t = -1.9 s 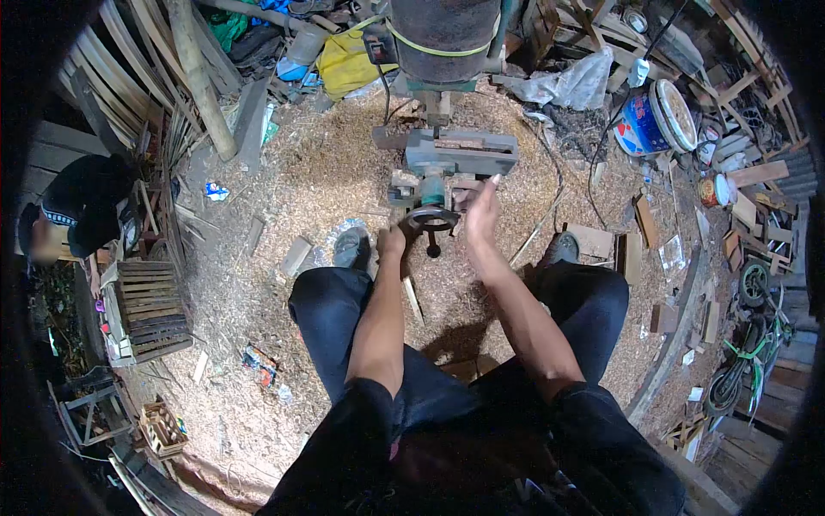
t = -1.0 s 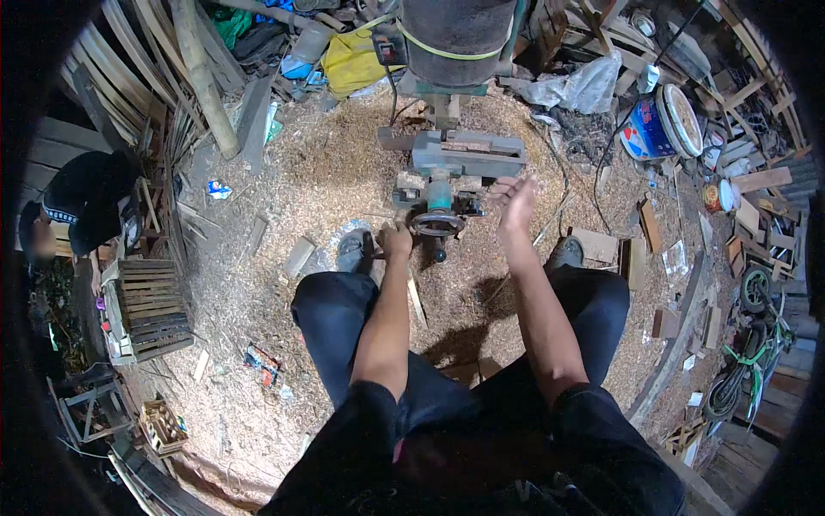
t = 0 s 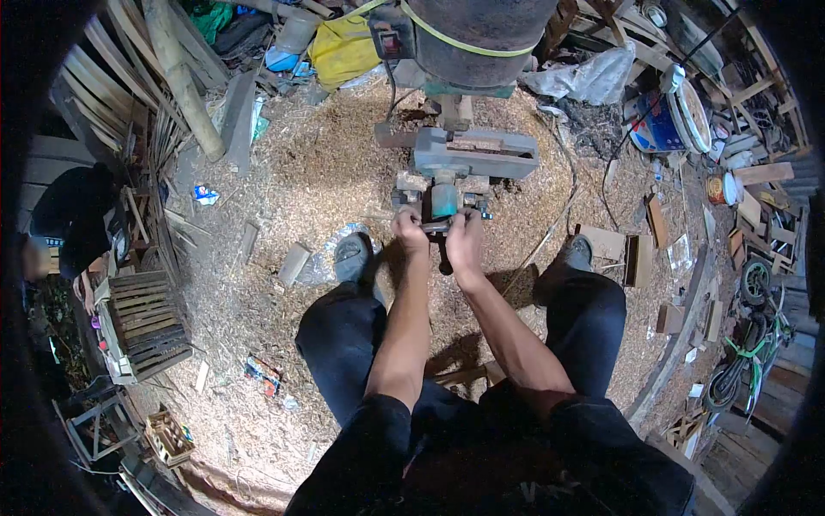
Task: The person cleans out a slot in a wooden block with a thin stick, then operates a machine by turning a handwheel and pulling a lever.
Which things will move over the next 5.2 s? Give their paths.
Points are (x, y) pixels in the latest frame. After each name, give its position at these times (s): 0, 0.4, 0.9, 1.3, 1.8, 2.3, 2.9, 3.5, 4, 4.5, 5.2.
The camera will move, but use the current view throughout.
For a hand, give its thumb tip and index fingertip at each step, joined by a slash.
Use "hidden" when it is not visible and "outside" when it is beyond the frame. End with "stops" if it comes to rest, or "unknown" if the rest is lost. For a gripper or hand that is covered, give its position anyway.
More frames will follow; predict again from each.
long green lever with black grip: (542, 18) (542, 18) (542, 18) (542, 18) (542, 18) (542, 18) outside outside (597, 10) (612, 92) (597, 174)
left hand: (407, 210)/(416, 217) (433, 197)/(432, 208) (430, 200)/(432, 212) (412, 207)/(416, 218) (416, 207)/(422, 221) (403, 122)/(366, 91) (373, 43)/(360, 9) unknown
right hand: (463, 211)/(460, 215) (469, 211)/(455, 220) (484, 213)/(462, 219) (474, 214)/(462, 225) (472, 218)/(462, 230) (506, 159)/(510, 154) outside unknown

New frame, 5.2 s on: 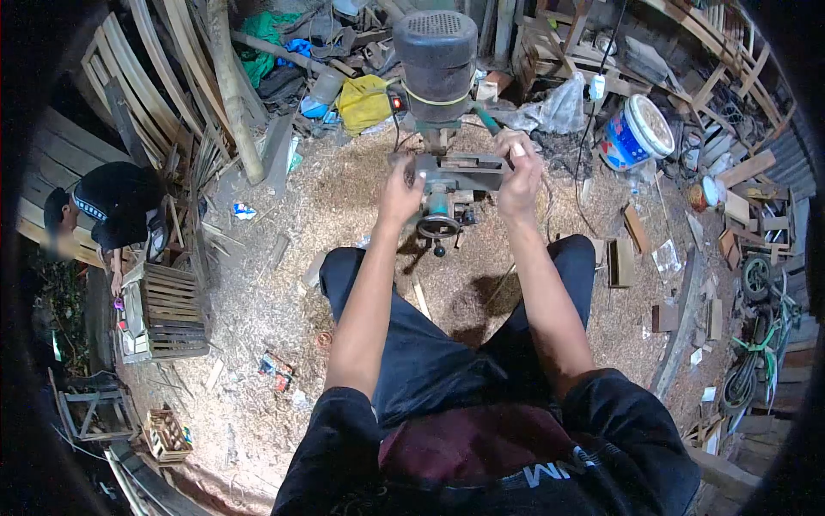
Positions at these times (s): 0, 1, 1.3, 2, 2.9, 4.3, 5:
long green lever with black grip: (496, 132) (482, 135) (476, 140) (481, 168) (477, 172) (485, 60) (485, 58)
left hand: (423, 176)/(410, 159) (437, 222)/(437, 216) (436, 222)/(436, 218) (439, 221)/(437, 217) (439, 220)/(438, 212) (440, 249)/(425, 208) (423, 245)/(430, 217)
right hand: (519, 146)/(504, 154) (495, 172)/(512, 175) (484, 182)/(498, 185) (482, 223)/(496, 216) (470, 230)/(479, 225) (483, 19)/(502, 2) outside

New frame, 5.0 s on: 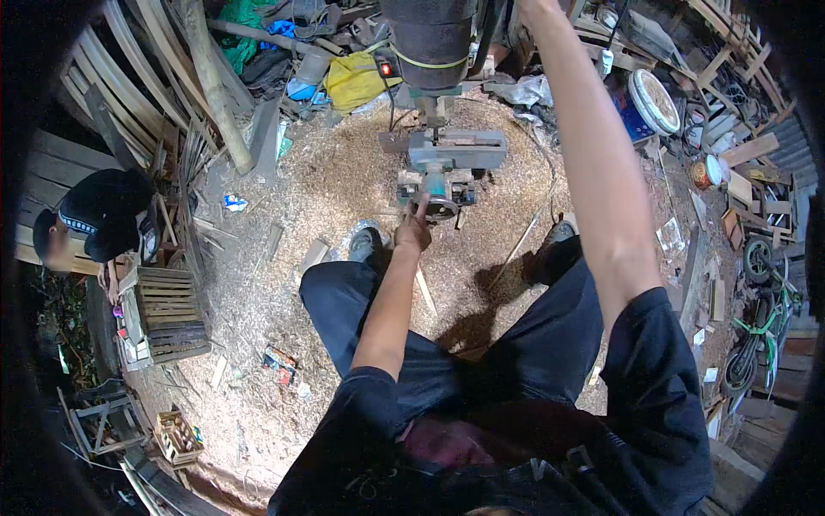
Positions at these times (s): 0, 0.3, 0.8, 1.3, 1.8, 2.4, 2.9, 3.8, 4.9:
long green lever with black grip: (489, 28) (502, 64) (495, 117) (483, 134) (478, 150) (484, 137) (490, 31) (498, 120) (480, 144)
left hand: (423, 230)/(429, 200) (433, 225)/(426, 192) (438, 217)/(429, 192) (435, 201)/(431, 197) (435, 202)/(431, 195) (427, 224)/(415, 199) (426, 237)/(419, 235) (439, 220)/(426, 193) (435, 208)/(432, 202)
right hand: outside (540, 31)/(508, 52) (475, 102)/(495, 104) (481, 199)/(500, 174) (470, 209)/(488, 190) (484, 190)/(493, 166) (500, 8)/outside (538, 137)/(509, 148) (481, 205)/(492, 197)

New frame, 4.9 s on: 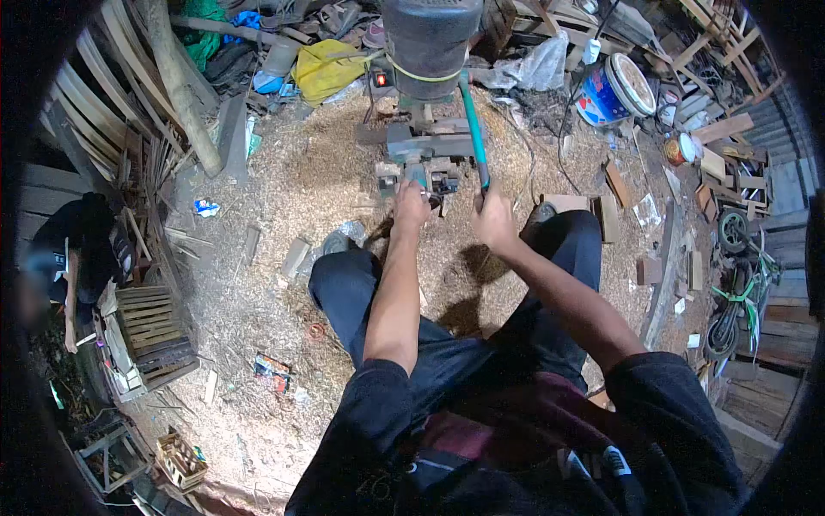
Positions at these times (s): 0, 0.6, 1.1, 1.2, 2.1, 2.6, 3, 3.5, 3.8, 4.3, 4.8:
long green lever with black grip: (476, 135) (465, 141) (478, 131) (489, 109) (504, 67) (488, 103) (481, 119) (467, 143) (464, 142) (476, 132) (487, 6)
left hand: (424, 200)/(420, 193) (425, 198)/(421, 189) (406, 211)/(401, 199) (391, 217)/(387, 207) (386, 232)/(381, 230) (425, 204)/(417, 188) (417, 194)/(420, 188) (421, 198)/(421, 190) (422, 196)/(421, 188) (400, 223)/(392, 203) (394, 243)/(381, 228)
right hand: (479, 198)/(489, 189) (464, 199)/(475, 188) (487, 185)/(495, 159) (500, 150)/(501, 140) (563, 54)/(529, 67) (508, 120)/(516, 139) (488, 178)/(499, 172) (464, 200)/(479, 189) (461, 197)/(471, 191) (482, 187)/(494, 159) (520, 64)/(499, 63)

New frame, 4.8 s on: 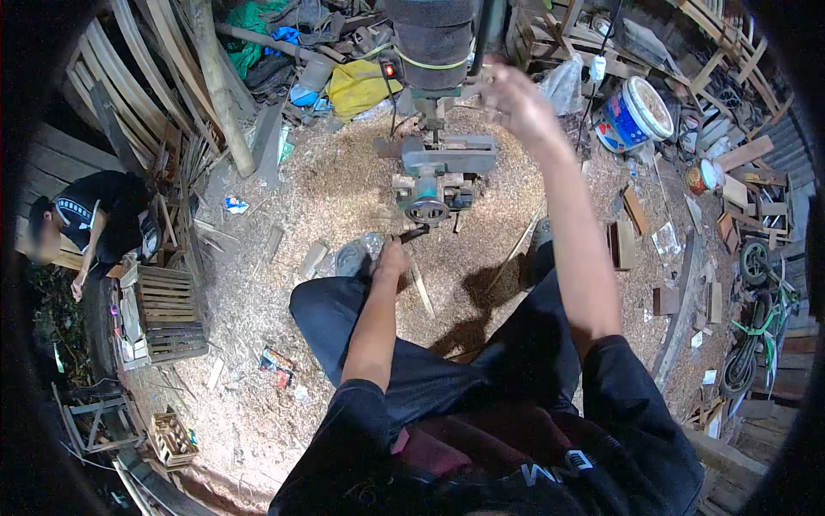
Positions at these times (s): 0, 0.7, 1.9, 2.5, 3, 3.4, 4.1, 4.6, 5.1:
long green lever with black grip: (485, 28) (485, 28) (484, 22) (492, 126) (485, 136) (479, 153) (478, 158) (490, 39) (480, 25)
left hand: (405, 250)/(394, 235) (393, 241)/(392, 241) (448, 15)/outside (426, 166)/(419, 147) (428, 216)/(419, 194) (428, 207)/(422, 199) (420, 212)/(416, 197) (407, 237)/(399, 222) (389, 243)/(390, 241)
right hand: (500, 69)/(489, 73) (445, 211)/(448, 207) outside (510, 148)/(498, 161) (486, 182)/(496, 184) (474, 211)/(487, 197) (474, 210)/(485, 190) (496, 75)/(514, 50) (439, 208)/(437, 197)

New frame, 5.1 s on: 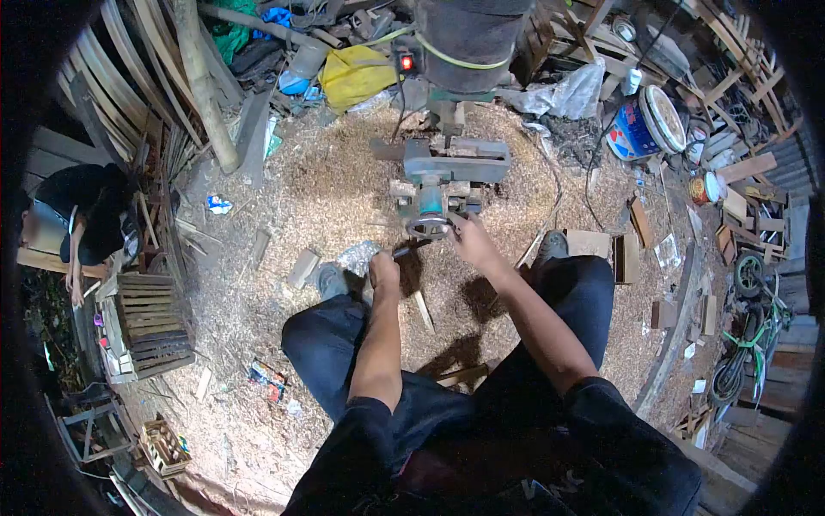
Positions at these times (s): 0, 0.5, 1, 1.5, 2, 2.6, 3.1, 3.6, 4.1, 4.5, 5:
long green lever with black grip: (526, 26) (526, 26) (526, 26) (539, 18) (527, 151) (515, 148) (500, 169) (491, 167) (499, 168) (556, 41) (529, 27)
left hand: (389, 259)/(390, 256) (392, 233)/(390, 231) (500, 9)/outside (506, 45)/outside (445, 210)/(435, 184) (437, 240)/(427, 210) (429, 226)/(428, 215) (433, 224)/(432, 215) (431, 239)/(427, 214) (420, 254)/(414, 226) (402, 263)/(395, 260)
right hand: (451, 229)/(449, 215) (468, 189)/(467, 190) outside outside (567, 214)/(548, 218) (521, 210)/(530, 214) (498, 235)/(506, 230) (485, 231)/(498, 223) (498, 234)/(512, 216) (596, 37)/(595, 31) (447, 231)/(449, 218)

